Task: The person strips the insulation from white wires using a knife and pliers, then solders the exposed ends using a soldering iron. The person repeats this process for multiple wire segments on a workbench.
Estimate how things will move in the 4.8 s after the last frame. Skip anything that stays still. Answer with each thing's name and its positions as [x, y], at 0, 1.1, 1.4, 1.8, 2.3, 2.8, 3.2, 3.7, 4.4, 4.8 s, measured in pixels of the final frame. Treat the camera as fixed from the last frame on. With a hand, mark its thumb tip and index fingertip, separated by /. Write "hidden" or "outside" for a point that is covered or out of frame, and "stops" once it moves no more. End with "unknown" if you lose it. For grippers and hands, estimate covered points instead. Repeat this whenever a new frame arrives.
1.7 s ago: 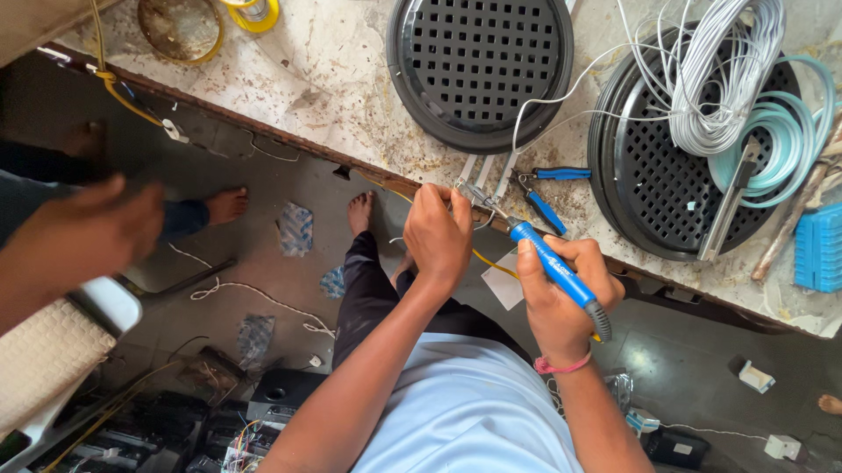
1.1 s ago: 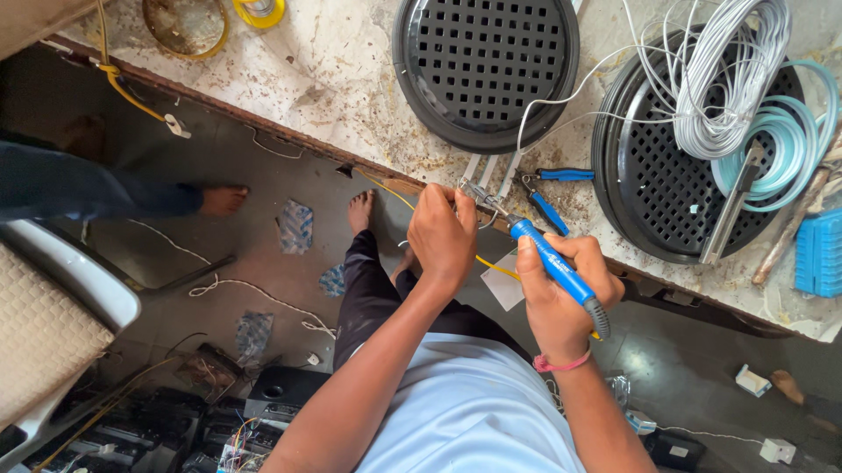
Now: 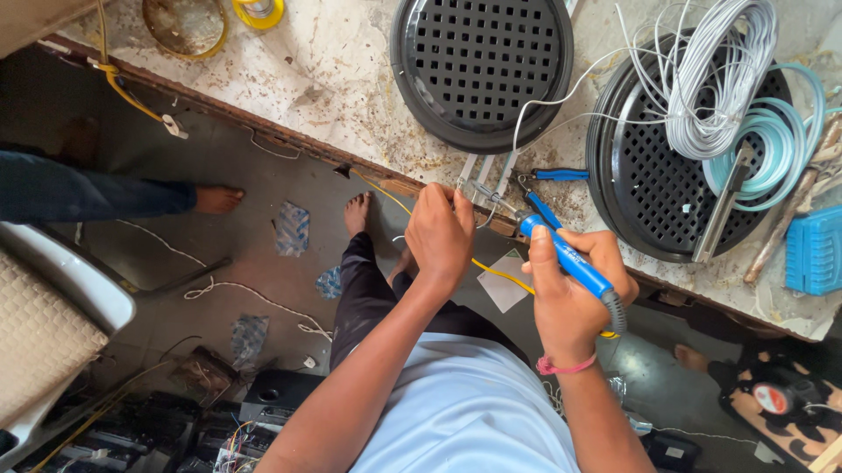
blue soldering iron: [558, 250] [544, 243] [542, 242] [538, 239] [546, 241] [553, 240] [555, 243] [569, 243] [371, 198] [324, 173]
short white wire: [430, 213] [429, 211] [429, 210] [430, 211] [430, 212] [431, 212] [430, 212] [426, 220] [245, 219] [239, 192]
left hand: [461, 192]/[449, 200] [461, 191]/[450, 199] [461, 192]/[450, 198] [462, 192]/[451, 198] [461, 193]/[450, 199] [461, 193]/[451, 199] [458, 193]/[449, 199] [444, 201]/[435, 207] [240, 209]/[246, 212] [240, 190]/[245, 194]
right hand: [539, 229]/[555, 243] [526, 225]/[543, 237] [523, 225]/[541, 237] [521, 220]/[536, 236] [528, 219]/[543, 235] [537, 222]/[551, 236] [538, 225]/[554, 239] [554, 225]/[567, 236] [382, 198]/[379, 192] [342, 178]/[333, 178]

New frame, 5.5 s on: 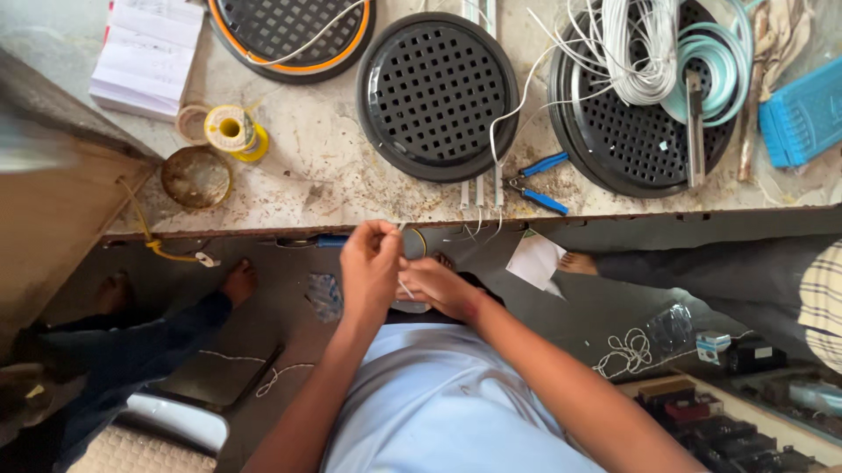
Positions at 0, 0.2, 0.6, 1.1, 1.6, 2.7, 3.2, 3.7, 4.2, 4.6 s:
metal utility knife: [695, 129] [695, 129] [695, 129] hidden hidden [546, 252] [538, 239] [543, 236] [543, 235] [550, 234]
short white wire: [396, 264] [441, 237] [454, 238] [462, 241] [479, 239] [440, 226] [417, 224] stops
left hand: [396, 234]/[398, 235] [441, 237]/[443, 239] [456, 230]/[457, 239] [467, 236]/[467, 243] [491, 232]/[486, 237] [475, 199]/[470, 197] [475, 190]/[463, 194] stops
right hand: [401, 273]/[389, 278] [486, 251]/[476, 250] [541, 198]/[540, 190] [754, 132]/[757, 129] [793, 117]/[782, 108] [513, 231]/[514, 209] [506, 222]/[503, 199] [505, 224]/[503, 200] [507, 223]/[502, 201] [512, 215]/[506, 199]

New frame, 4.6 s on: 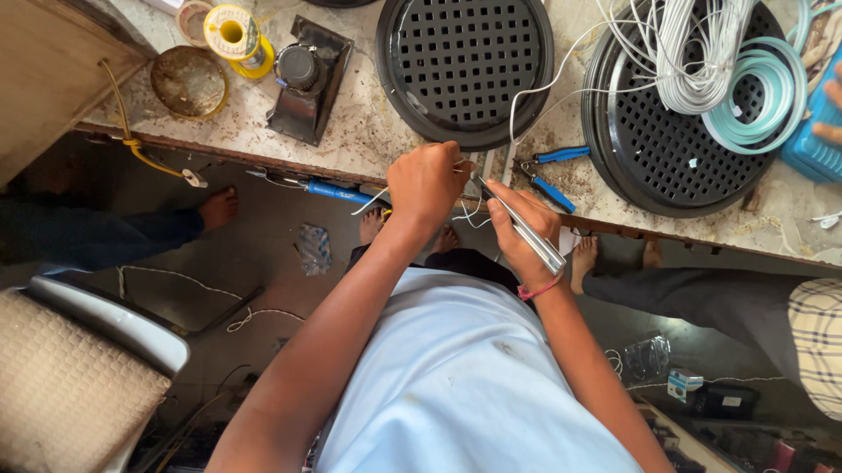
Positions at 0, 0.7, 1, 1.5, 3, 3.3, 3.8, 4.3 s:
metal utility knife: [522, 227] [526, 228] [524, 229] [528, 231] [522, 233] [535, 225] stops
short white wire: [393, 185] [394, 184] [396, 183] [395, 183] [397, 185] [397, 186] [396, 186] [427, 218]
left hand: [469, 164]/[452, 164] [473, 168]/[453, 167] [473, 168]/[454, 169] [475, 166]/[452, 169] [476, 165]/[454, 168] [478, 167]/[454, 169] [477, 166]/[450, 171] [473, 197]/[474, 186]

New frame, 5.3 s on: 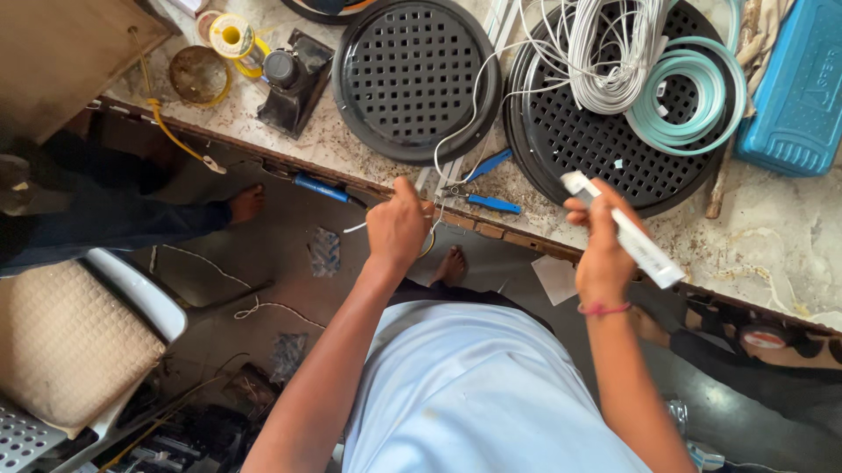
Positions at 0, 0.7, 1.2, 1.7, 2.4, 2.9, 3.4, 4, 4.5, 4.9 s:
metal utility knife: [622, 229] [649, 171] stops
blue-handled pliers: [480, 185] [480, 185] [480, 185] [480, 185] [480, 185] [480, 185] [461, 198] [433, 224] [433, 216] [435, 214]
short white wire: [384, 219] [392, 223] [389, 218] [393, 205] [398, 201] [380, 226] [368, 220] [375, 213] [376, 204] [374, 201]
left hand: [429, 201]/[408, 196] [412, 198]/[401, 196] [416, 206]/[405, 197] [404, 186]/[398, 192] [408, 193]/[418, 203] [405, 188]/[408, 191] [399, 199]/[406, 195] [402, 191]/[408, 185] [407, 182]/[405, 190] [407, 184]/[405, 192]
right hand: [600, 200]/[592, 183] [517, 182]/[512, 189] [418, 186]/[420, 195] [422, 190]/[420, 191] [418, 191]/[416, 191] [415, 197]/[414, 198] [462, 217]/[466, 170] [414, 233]/[432, 184] stops

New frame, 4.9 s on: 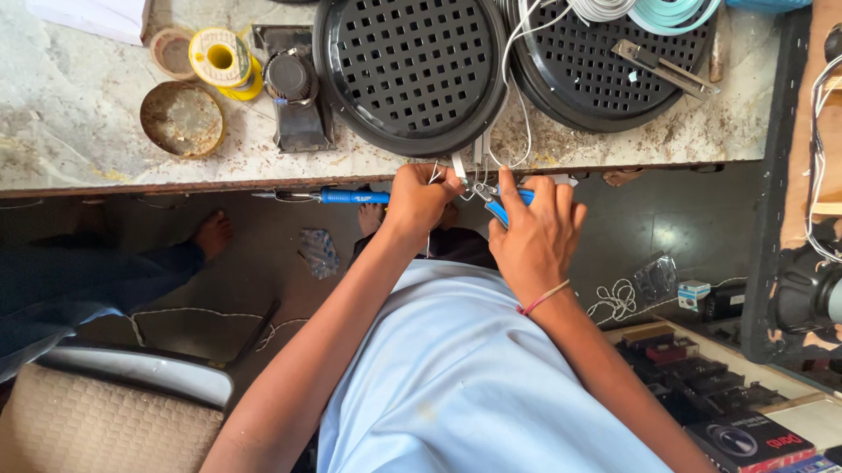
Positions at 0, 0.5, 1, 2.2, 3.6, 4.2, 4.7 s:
blue-handled pliers: [500, 200] [507, 195] [506, 190] [500, 202] [549, 156] [512, 110] [528, 139]
short white wire: [430, 208] [445, 212] [451, 210] [462, 217] [435, 226] [433, 239] [336, 270]
left hand: [460, 178]/[461, 187] [469, 169]/[472, 175] [471, 168]/[474, 173] [471, 158]/[475, 178] [451, 180]/[459, 184] [442, 188]/[446, 197] [325, 233]/[337, 228]
right hand: [497, 224]/[500, 170] [503, 223]/[513, 165] [504, 215]/[515, 161] [492, 209]/[492, 192] [529, 156]/[561, 134] [492, 107]/[522, 107] [400, 235]/[391, 236]

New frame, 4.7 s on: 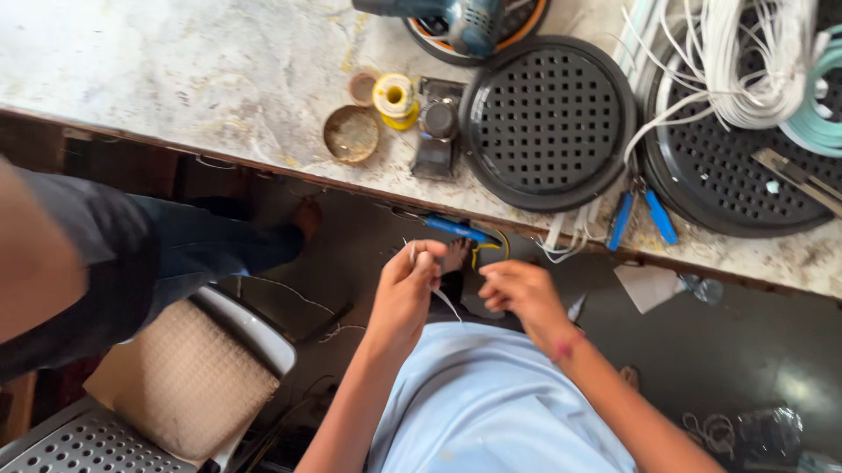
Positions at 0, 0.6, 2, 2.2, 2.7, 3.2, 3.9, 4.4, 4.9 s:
blue soldering iron: [449, 226] [454, 233] [715, 297] [742, 309] [716, 317] [741, 323] [706, 296] [680, 280] [656, 267]
short white wire: [433, 285] [425, 317] [452, 180] [482, 197] [546, 232] [521, 247] [486, 268] [529, 240] [534, 275]
round black speaker grille: [549, 124] [549, 124] [535, 126] [548, 99] [538, 108] stops
left hand: [433, 252]/[444, 250] [413, 251]/[427, 263] [544, 223]/[579, 148] [548, 230]/[575, 153] [534, 226]/[524, 221] [525, 218]/[526, 219] [506, 208]/[509, 203] [535, 229]/[530, 232] [531, 229]/[525, 234]
right hand: [492, 274]/[482, 273] [449, 235]/[450, 233] [749, 322]/[741, 308] [736, 319]/[728, 305] [732, 328]/[723, 315] [750, 331]/[740, 316] [715, 300]/[709, 288] [662, 282]/[683, 277] [646, 274]/[667, 268]

